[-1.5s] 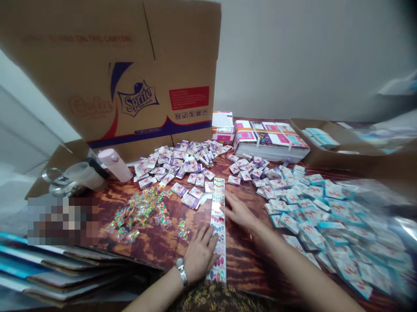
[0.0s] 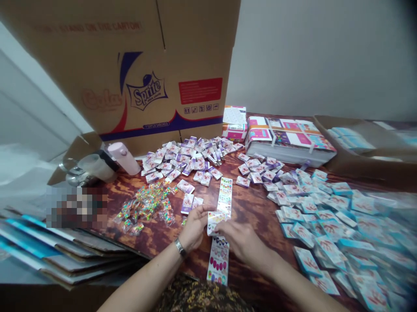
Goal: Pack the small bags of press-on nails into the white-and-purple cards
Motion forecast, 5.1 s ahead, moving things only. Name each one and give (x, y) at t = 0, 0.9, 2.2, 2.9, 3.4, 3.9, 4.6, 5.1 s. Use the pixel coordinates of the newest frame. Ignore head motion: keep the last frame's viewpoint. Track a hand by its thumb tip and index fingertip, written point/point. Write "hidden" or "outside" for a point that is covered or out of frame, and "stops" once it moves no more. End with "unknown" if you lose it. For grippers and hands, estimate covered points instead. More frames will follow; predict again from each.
nail sticker strip: (217, 223) (197, 242) hidden (216, 227) (210, 223) (213, 228) hidden hidden
small bag of colorful nails: (184, 223) (184, 223) (182, 228) (215, 224) (209, 222) (211, 224) hidden hidden
white-and-purple card box: (214, 190) (214, 190) (214, 190) (206, 196) (200, 209) (203, 211) (208, 230) (211, 229)
left hand: (217, 215)/(214, 209) (194, 238)/(194, 232) (174, 225)/(179, 216) (212, 202)/(213, 199) (196, 199)/(195, 193) (202, 203)/(204, 199) (209, 238)/(214, 220) (205, 233)/(213, 218)
right hand: (224, 233)/(215, 232) (208, 243)/(202, 242) (189, 236)/(186, 235) (221, 229)/(216, 230) (214, 224)/(211, 227) (210, 223)/(213, 228) (216, 228)/(217, 219) (217, 226)/(214, 221)

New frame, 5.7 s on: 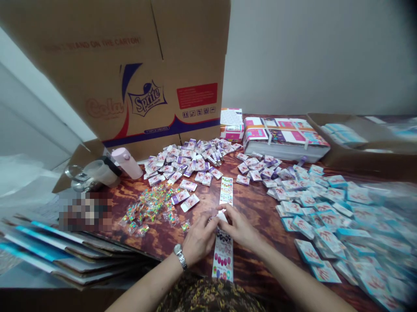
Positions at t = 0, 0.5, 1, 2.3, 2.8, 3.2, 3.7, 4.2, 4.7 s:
nail sticker strip: (225, 233) (225, 233) (225, 233) (225, 233) (224, 228) (221, 224) (214, 223) (211, 223) (202, 226)
white-and-purple card box: (219, 219) (216, 219) (214, 220) (245, 181) stops
left hand: (212, 233)/(222, 219) (212, 230)/(218, 217) (209, 229)/(215, 214) (221, 239)/(221, 218) (225, 252)/(225, 229) (223, 232)/(218, 207) (217, 217)/(217, 211) (216, 232)/(212, 218) (186, 235)/(191, 226)
right hand: (220, 220)/(217, 211) (221, 221)/(219, 222) (217, 218)/(213, 215) (247, 187)/(247, 182) (226, 223)/(221, 210) (228, 215)/(226, 217) (223, 231)/(217, 233) (221, 228)/(216, 226) (211, 226)/(210, 230)

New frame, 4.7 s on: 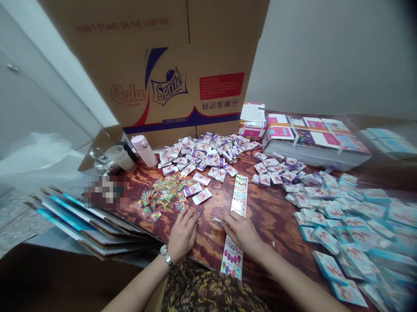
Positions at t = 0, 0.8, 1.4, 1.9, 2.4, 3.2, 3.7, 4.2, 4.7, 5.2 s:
nail sticker strip: (218, 221) (207, 219) (202, 220) (216, 217) (222, 211) (224, 223) (223, 224) (221, 222) hidden hidden
small bag of colorful nails: (198, 218) (207, 218) (203, 220) (215, 216) (219, 210) (220, 221) (220, 222) (218, 221) hidden hidden
white-and-purple card box: (202, 196) (202, 196) (205, 194) (211, 194) (210, 210) (214, 218) (215, 219) (215, 219) (217, 220) (220, 220)
left hand: (198, 227)/(203, 220) (203, 234)/(208, 225) (206, 206)/(208, 197) (214, 196)/(212, 192) (209, 201)/(208, 208) (215, 206)/(210, 214) (214, 207)/(212, 215) (212, 205)/(210, 215) (213, 208)/(214, 216) (213, 227)/(223, 211)
right hand: (224, 223)/(223, 226) (213, 216)/(212, 220) (208, 224)/(206, 224) (222, 219)/(217, 220) (227, 214)/(222, 211) (225, 218)/(224, 208) (223, 218)/(222, 212) (221, 219)/(220, 211) (223, 220)/(221, 214) (224, 221)/(224, 213)

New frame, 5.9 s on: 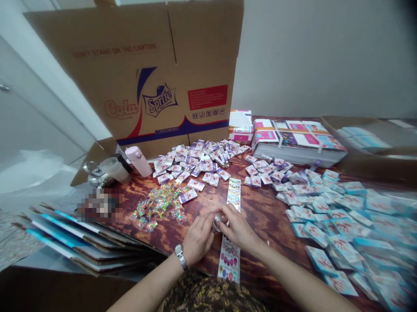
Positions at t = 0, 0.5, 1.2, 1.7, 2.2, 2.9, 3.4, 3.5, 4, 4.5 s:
nail sticker strip: (231, 234) (231, 234) (231, 234) (231, 234) (231, 234) (231, 234) (231, 225) (231, 226) (225, 212) (206, 225)
left hand: (209, 232)/(217, 214) (212, 230)/(218, 217) (211, 230)/(215, 212) (210, 227)/(212, 206) (215, 224)/(215, 201) (229, 249)/(229, 227) (229, 249)/(228, 228) (229, 249)/(229, 229) (225, 220)/(226, 209) (221, 216)/(219, 211)
right hand: (221, 221)/(215, 214) (223, 219)/(217, 213) (218, 217)/(214, 213) (219, 223)/(210, 213) (219, 222)/(213, 207) (233, 221)/(231, 202) (233, 221)/(229, 210) (233, 220)/(229, 211) (240, 202)/(236, 204) (229, 231)/(223, 232)

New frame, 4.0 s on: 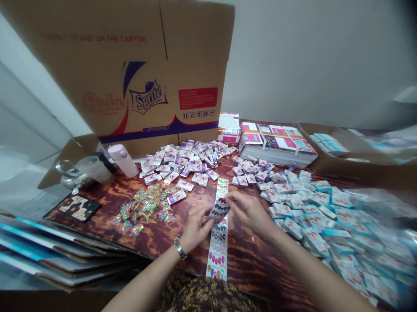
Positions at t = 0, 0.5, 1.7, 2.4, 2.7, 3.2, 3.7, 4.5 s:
nail sticker strip: (219, 212) (206, 224) (197, 221) (185, 228) (186, 225) (187, 224) (191, 222) (196, 228)
small bag of colorful nails: hidden hidden hidden (190, 228) (191, 225) (191, 224) (195, 220) (197, 225)
white-and-purple card box: (177, 197) (177, 197) (177, 197) (177, 197) (177, 197) (181, 192) (179, 207) (191, 212)
left hand: (214, 220)/(215, 208) (211, 215)/(208, 211) (172, 225)/(175, 216) (190, 243)/(194, 232) (188, 237)/(192, 231) (186, 197)/(188, 190) (179, 199)/(180, 192) (192, 222)/(191, 205)
right hand: (228, 202)/(224, 203) (218, 230)/(212, 232) (211, 222)/(209, 225) (198, 229)/(196, 229) (197, 232)/(195, 232) (198, 226)/(195, 226) (198, 219)/(198, 225) (197, 224)/(198, 225)

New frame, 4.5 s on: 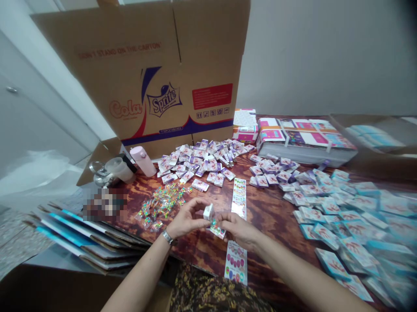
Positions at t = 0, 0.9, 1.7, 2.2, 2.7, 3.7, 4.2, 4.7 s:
white-and-purple card box: (208, 212) (212, 223) (219, 224) (219, 225) (223, 222) (218, 224) (220, 224) (225, 218)
left hand: (209, 223)/(208, 205) (215, 231)/(217, 215) (214, 232)/(221, 215) (213, 232)/(219, 215) (216, 233)/(223, 221) (216, 231)/(217, 212) (217, 230)/(218, 210) (223, 227)/(221, 204)
right hand: (214, 225)/(215, 226) (223, 222)/(219, 222) (221, 224)/(221, 215) (223, 223)/(218, 217) (223, 222)/(219, 212) (224, 221)/(218, 218) (225, 223)/(218, 218) (228, 222)/(222, 206)

